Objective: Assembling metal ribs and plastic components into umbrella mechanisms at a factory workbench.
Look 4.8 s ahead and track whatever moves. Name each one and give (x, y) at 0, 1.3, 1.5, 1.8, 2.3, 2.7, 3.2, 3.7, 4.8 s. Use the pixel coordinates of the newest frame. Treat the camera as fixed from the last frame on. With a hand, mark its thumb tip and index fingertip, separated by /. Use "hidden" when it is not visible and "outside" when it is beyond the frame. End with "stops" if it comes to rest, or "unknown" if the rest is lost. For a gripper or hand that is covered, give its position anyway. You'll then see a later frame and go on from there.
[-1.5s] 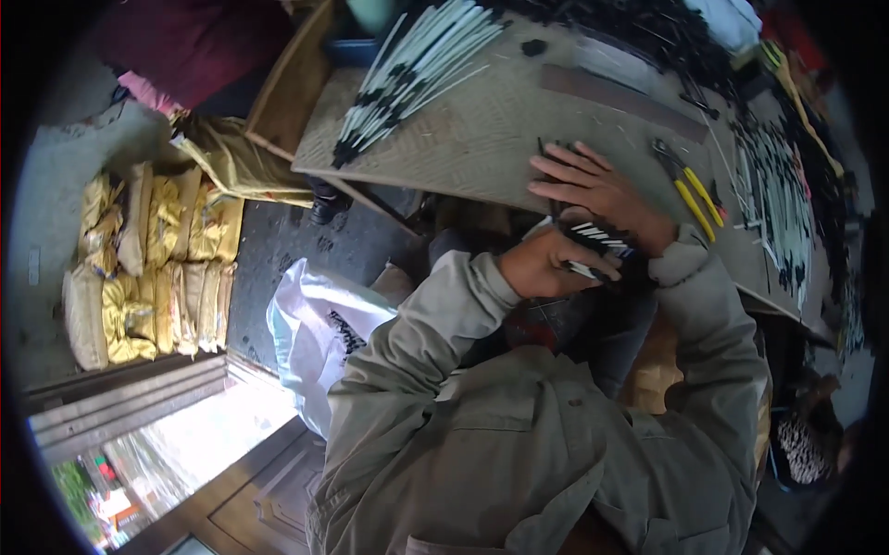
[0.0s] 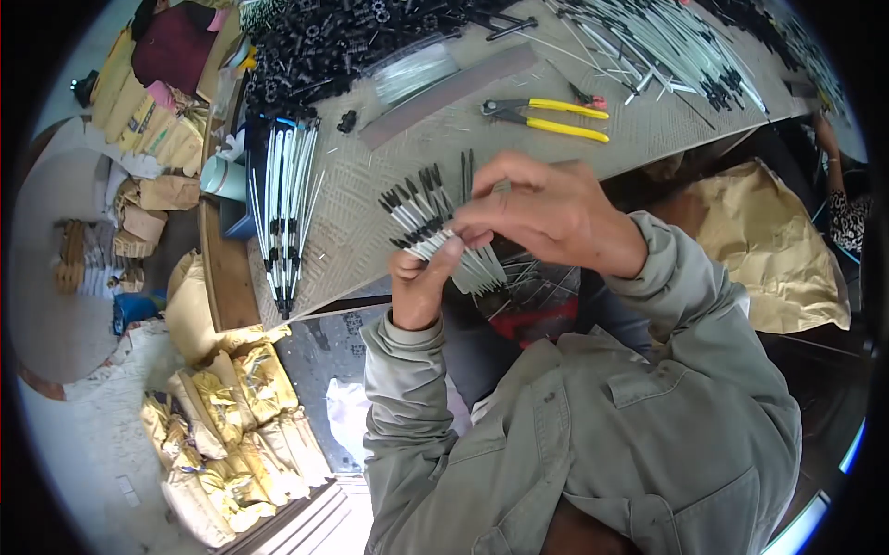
bundle of white and black umbrella ribs: (439, 233) (436, 234) (433, 236) (431, 235) (427, 234) (424, 235) (417, 238) (419, 238) (450, 255)
left hand: (455, 245)/(469, 222) (444, 261)/(441, 243) (439, 265)/(437, 244) (441, 268)/(439, 251) (448, 269)/(445, 246) (448, 266)/(447, 248) (413, 283)/(422, 232) (411, 279)/(436, 239) (482, 282)/(487, 261)
right hand: (493, 217)/(469, 214) (492, 239)/(467, 229) (486, 241)/(462, 231) (483, 243)/(462, 233) (489, 252)/(471, 236) (484, 253)/(472, 238) (475, 248)/(462, 237) (471, 250)/(463, 238) (449, 230)/(418, 223)

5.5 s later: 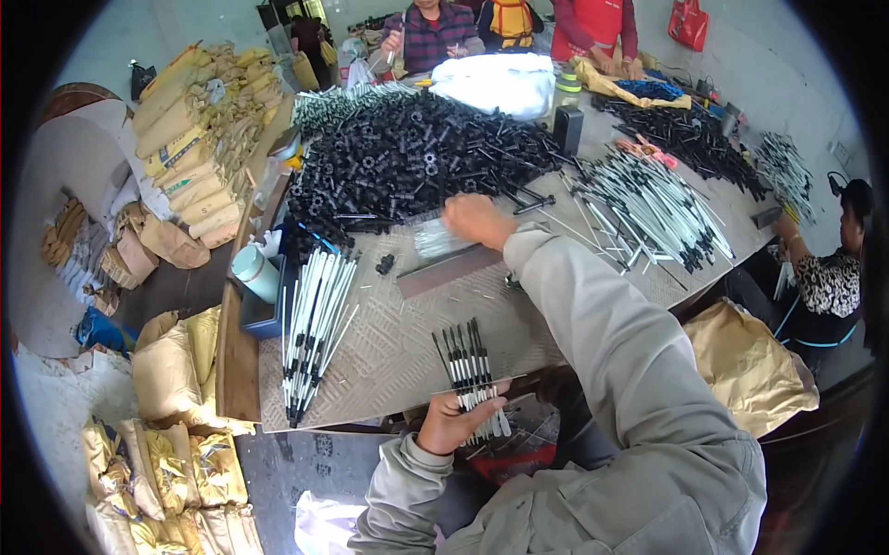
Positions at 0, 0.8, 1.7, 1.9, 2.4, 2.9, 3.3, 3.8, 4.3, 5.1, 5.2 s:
thin metal wire: (472, 387) (458, 380) (462, 376) (470, 378) (475, 378) (468, 382) (464, 385) (463, 383) (462, 392) (456, 403) (457, 402)
thin metal wire: hidden (490, 333) (485, 334) (482, 339) (480, 335) (482, 337) (484, 342) (479, 338) (478, 346) (465, 353) (465, 355)
right hand: (451, 223)/(455, 220) (537, 335)/(508, 326) (542, 337)/(511, 327) (529, 337)/(511, 328) (491, 344)/(488, 332) (499, 347)/(482, 336) (504, 342)/(489, 337) (500, 342)/(493, 336) (490, 353)/(495, 343) (478, 362)/(483, 350) (477, 363)/(484, 349)

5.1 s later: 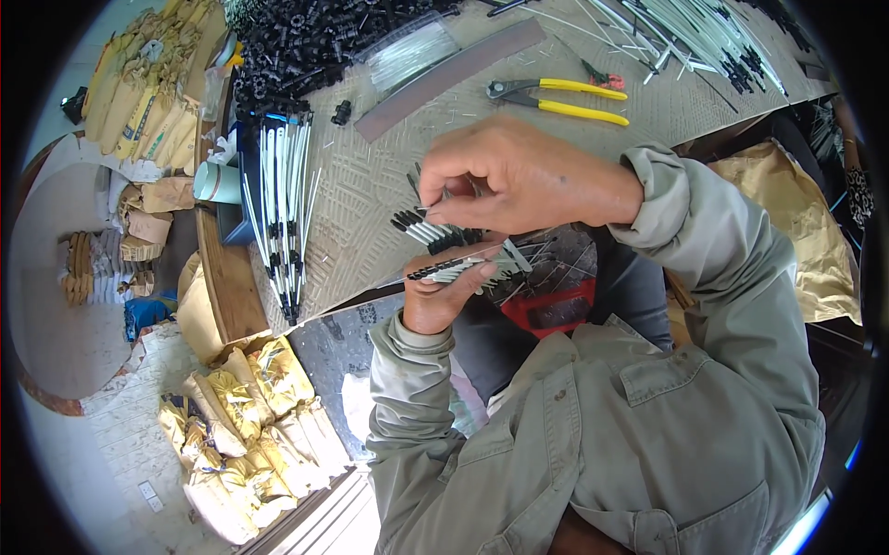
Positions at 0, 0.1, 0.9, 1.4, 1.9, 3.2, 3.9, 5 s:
bundle of white and black umbrella ribs: (451, 239) (451, 239) (458, 241) (456, 243) (456, 239) (456, 262) (464, 234) (465, 245)
thin metal wire: (447, 266) (448, 265) (446, 276) (448, 275) (449, 273) (440, 282) (474, 277) (473, 312)
thin metal wire: (424, 210) (423, 212) (423, 223) hidden hidden hidden (463, 219) (470, 258)
left hand: (488, 268)/(491, 243) (490, 268)/(493, 243) (494, 274)/(502, 251) (496, 273)/(502, 251) (494, 272)/(501, 250) (480, 282)/(479, 267) (503, 278)/(512, 256) (484, 307)/(506, 275)
right hand: (445, 218)/(450, 200) (442, 220)/(450, 198) (446, 223)/(448, 213) (440, 231)/(439, 209) (435, 224)/(432, 204) (429, 243)/(418, 235) (476, 174)/(457, 159) (492, 249)/(439, 208)

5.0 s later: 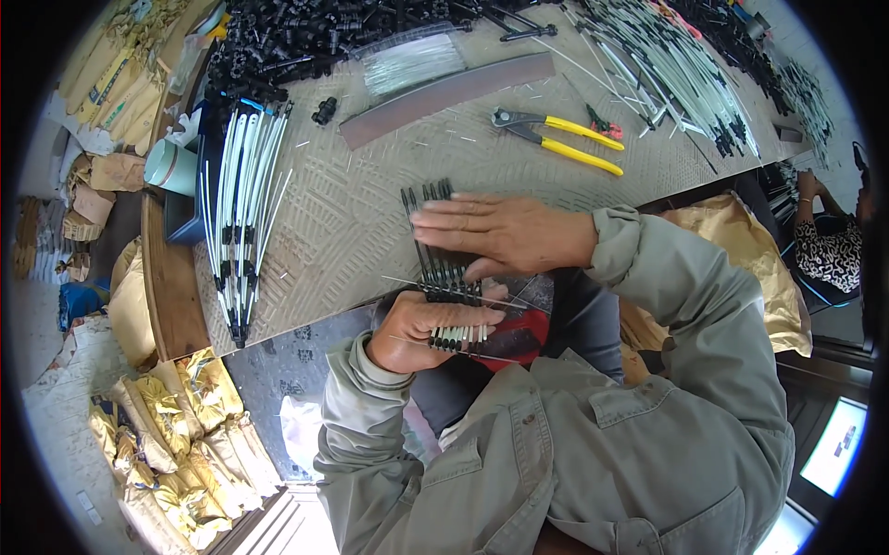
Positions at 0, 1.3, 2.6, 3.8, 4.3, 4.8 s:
bundle of white and black umbrella ribs: (450, 277) (463, 283) (459, 287) (467, 285) (468, 289) (463, 280)
thin metal wire: (456, 350) (491, 344) (473, 363) (493, 354) (500, 349) (486, 315)
thin metal wire: (456, 293) (487, 313) (466, 345) (490, 329) (495, 316) hidden
left hand: (464, 345)/(495, 314) (429, 332)/(469, 244) (432, 288)/(468, 240) (440, 315)/(468, 238) (440, 324)/(477, 248) (449, 308)/(475, 241)
right hand: (475, 284)/(424, 234) (420, 158)/(409, 165) (470, 183)/(470, 176) (480, 176)/(471, 166) (482, 177)/(472, 168) (512, 340)/(491, 331)

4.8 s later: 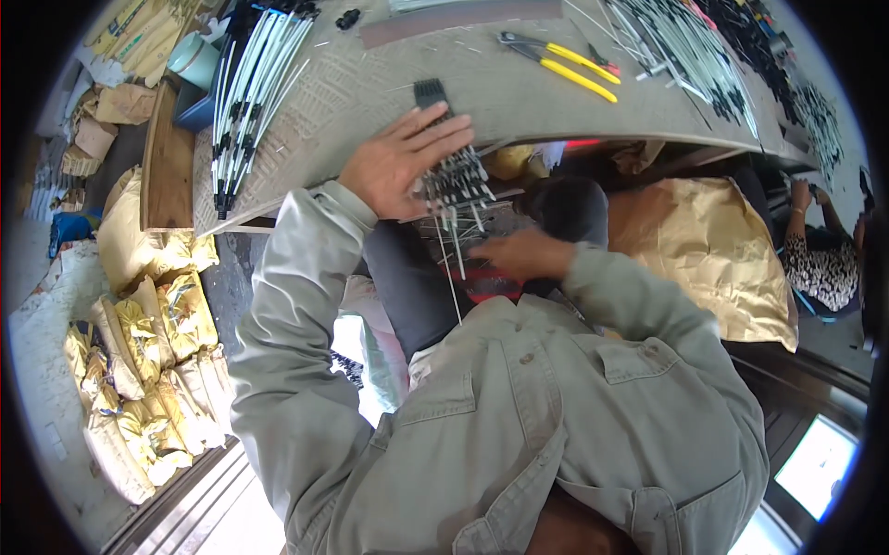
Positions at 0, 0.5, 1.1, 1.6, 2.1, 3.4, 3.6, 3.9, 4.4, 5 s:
bundle of white and black umbrella ribs: (451, 173) (450, 172) (441, 148) (445, 174) (454, 154) (548, 230) (550, 227) (561, 217) (556, 238) (553, 232)
thin metal wire: (469, 211) (459, 180) (444, 138) (449, 139) (453, 140) hidden hidden hidden hidden hidden
thin metal wire: hidden hidden hidden hidden hidden (545, 185) (549, 182) (562, 174) (561, 188) (556, 180)
black plastic umbrella hub: (347, 19) (347, 19) (347, 19) (347, 19) (347, 19) (343, 25) (344, 3) (500, 139) (518, 178) (519, 174)
left hand: (434, 202)/(467, 135) (440, 193)/(471, 143) (462, 192)/(464, 136) (472, 191)/(457, 133) (461, 186)/(457, 145) (339, 33)/(333, 23) (349, 14)/(346, 6) (459, 134)/(479, 124) (482, 173)/(500, 165) (490, 173)/(499, 166)
right hand: (494, 264)/(474, 252) (448, 261)/(412, 217) (443, 194)/(440, 170) (456, 159)/(451, 147) (447, 210)/(443, 117) (532, 220)/(517, 208) (537, 221)/(522, 206) (547, 218)/(530, 208) (541, 240)/(521, 205) (539, 233)/(521, 209)

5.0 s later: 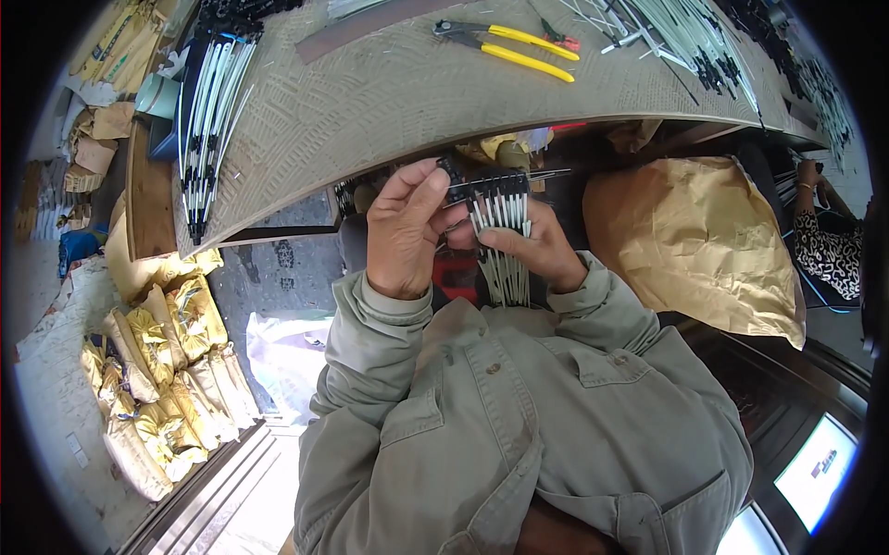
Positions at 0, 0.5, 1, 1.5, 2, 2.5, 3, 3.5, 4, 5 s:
bundle of white and black umbrella ribs: (501, 233) (505, 228) (503, 230) (504, 236) (502, 246) (501, 243) (492, 253) (495, 270) (484, 279) (532, 292)
thin metal wire: (503, 176) (506, 176) (507, 190) (507, 196) (501, 201) (488, 206) (475, 208) (487, 228) (456, 240) (517, 288)
black plastic umbrella hub: (449, 178) (459, 178) (462, 183) (461, 195) (451, 205) (455, 210) (442, 228) (447, 250) (440, 270) (496, 309)
left hand: (424, 177)/(438, 167) (464, 209)/(439, 162) (462, 222)/(446, 171) (472, 235)/(448, 181) (456, 226)/(443, 191) (452, 231)/(440, 193) (426, 246)/(426, 204) (429, 268)/(436, 226) (420, 286)/(430, 243) (480, 317)/(497, 257)
right hand: (484, 236)/(466, 210) (487, 236)/(476, 206) (483, 251)/(476, 216) (481, 253)/(471, 216) (483, 260)/(462, 221) (477, 251)/(468, 211) (474, 263)/(468, 233) (476, 278)/(467, 239) (467, 282)/(472, 267) (503, 344)/(505, 312)

